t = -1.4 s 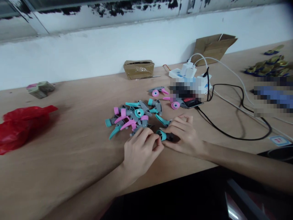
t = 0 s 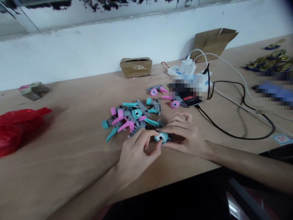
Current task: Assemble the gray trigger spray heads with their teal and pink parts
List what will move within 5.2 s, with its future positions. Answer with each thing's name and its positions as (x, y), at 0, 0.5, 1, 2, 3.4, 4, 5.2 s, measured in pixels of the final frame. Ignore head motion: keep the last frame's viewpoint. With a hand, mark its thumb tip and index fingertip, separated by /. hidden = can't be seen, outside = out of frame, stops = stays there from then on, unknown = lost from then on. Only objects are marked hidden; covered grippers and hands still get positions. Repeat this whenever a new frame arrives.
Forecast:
gray and teal spray head: (165, 137) (167, 139) (166, 139) (132, 101) (137, 95) stops
gray and pink spray head: (177, 102) (177, 102) (177, 102) (177, 102) (168, 142) (151, 133) (156, 143)
left hand: (158, 142)/(159, 139) (158, 143)/(158, 140) (159, 143)/(158, 141) (159, 146)/(158, 150) (156, 146)/(158, 142) (148, 137)/(146, 129) (157, 146)/(155, 136)
right hand: (162, 144)/(160, 134) (163, 145)/(161, 134) (162, 146)/(161, 135) (128, 106)/(128, 93) (166, 153)/(160, 136) (151, 139)/(145, 128) (155, 149)/(152, 141)

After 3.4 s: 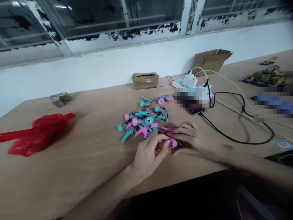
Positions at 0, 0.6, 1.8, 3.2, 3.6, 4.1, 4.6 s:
gray and pink spray head: (177, 142) (162, 133) (166, 141) (165, 139) (167, 136) (167, 130) (168, 132)
left hand: (167, 144)/(169, 141) (160, 137)/(158, 129) (167, 145)/(166, 137) (160, 144)/(161, 137) (158, 139)/(160, 141) (158, 134)/(160, 138) (160, 136)/(161, 135)
right hand: (176, 153)/(169, 138) (163, 139)/(158, 129) (166, 148)/(163, 141) (165, 145)/(161, 139) (165, 141)/(162, 134) (166, 138)/(162, 128) (166, 140)/(163, 130)

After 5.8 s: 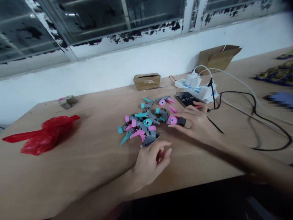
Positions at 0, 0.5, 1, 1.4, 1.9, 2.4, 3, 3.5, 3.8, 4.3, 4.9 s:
gray and pink spray head: (177, 121) (180, 114) stops
gray and teal spray head: (163, 114) (161, 113) (169, 108) (170, 141) (171, 146) (171, 143) (168, 136) (168, 140) (167, 139) (169, 142) (167, 143)
left hand: (169, 152)/(170, 147) (182, 157)/(181, 159) (173, 151)/(177, 152) (159, 141)/(159, 137) (162, 147)/(161, 147) (161, 145)/(161, 146) (160, 141)/(164, 135) (160, 140)/(164, 138) (159, 139)/(163, 138) (162, 142)/(161, 143) (158, 142)/(160, 141)
right hand: (172, 126)/(172, 120) (159, 112)/(162, 110) (164, 114)/(163, 109) (170, 149)/(163, 138) (166, 156)/(163, 145) (165, 150)/(163, 142) (167, 143)/(163, 132) (166, 147)/(163, 135) (166, 146)/(164, 136) (165, 153)/(164, 140) (167, 154)/(162, 138)

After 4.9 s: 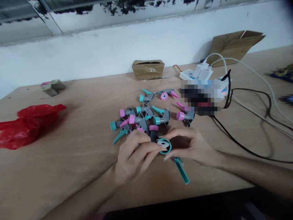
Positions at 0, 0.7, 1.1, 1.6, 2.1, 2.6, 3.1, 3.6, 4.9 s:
gray and teal spray head: (169, 149) (169, 147) (170, 149) (170, 146) (170, 145) (170, 134) (165, 136) (169, 142) (176, 107)
left hand: (157, 147)/(161, 147) (160, 149)/(165, 152) (159, 151)/(163, 147) (160, 147)/(161, 146) (160, 148)/(162, 147) (158, 144)/(163, 137) (154, 146)/(158, 141) (155, 148)/(161, 143) (159, 149)/(163, 142)
right hand: (168, 162)/(162, 142) (168, 159)/(164, 140) (167, 159)/(164, 144) (167, 156)/(162, 140) (166, 154)/(161, 139) (165, 143)/(160, 129) (161, 146)/(156, 130) (164, 152)/(161, 135) (168, 116)/(167, 105)

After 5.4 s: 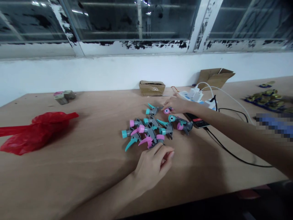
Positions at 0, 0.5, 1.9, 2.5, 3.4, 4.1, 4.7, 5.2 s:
gray and pink spray head: (168, 110) (185, 92) (177, 156) (178, 156) (178, 161) (179, 155) (178, 148) (180, 149)
left hand: (171, 155)/(174, 153) (171, 155)/(174, 154) (171, 157)/(174, 149) (175, 158)/(176, 149) (170, 167)/(177, 156) (168, 156)/(169, 160) (169, 149)/(169, 156) (169, 152)/(172, 152)
right hand: (164, 108)/(167, 107) (183, 100)/(182, 92) (174, 159)/(174, 155) (174, 160)/(175, 153) (176, 164)/(174, 159) (175, 155)/(173, 151) (174, 156)/(173, 144) (174, 158)/(173, 146)

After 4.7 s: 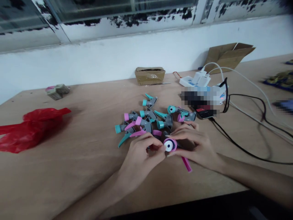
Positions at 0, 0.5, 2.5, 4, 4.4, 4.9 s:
gray and pink spray head: (174, 146) (176, 148) (177, 104) stops
gray and teal spray head: (123, 128) (123, 128) hidden (164, 126) (190, 136) (179, 122)
pile of teal and pink spray heads: (145, 123) (145, 123) (145, 123) (144, 114) (143, 111) (150, 109)
left hand: (164, 147)/(163, 155) (164, 150)/(167, 150) unknown
right hand: (169, 154)/(169, 141) (170, 156)/(169, 143) (178, 125)/(171, 115) (158, 132)/(156, 123) (186, 142)/(183, 129) (178, 128)/(175, 123)

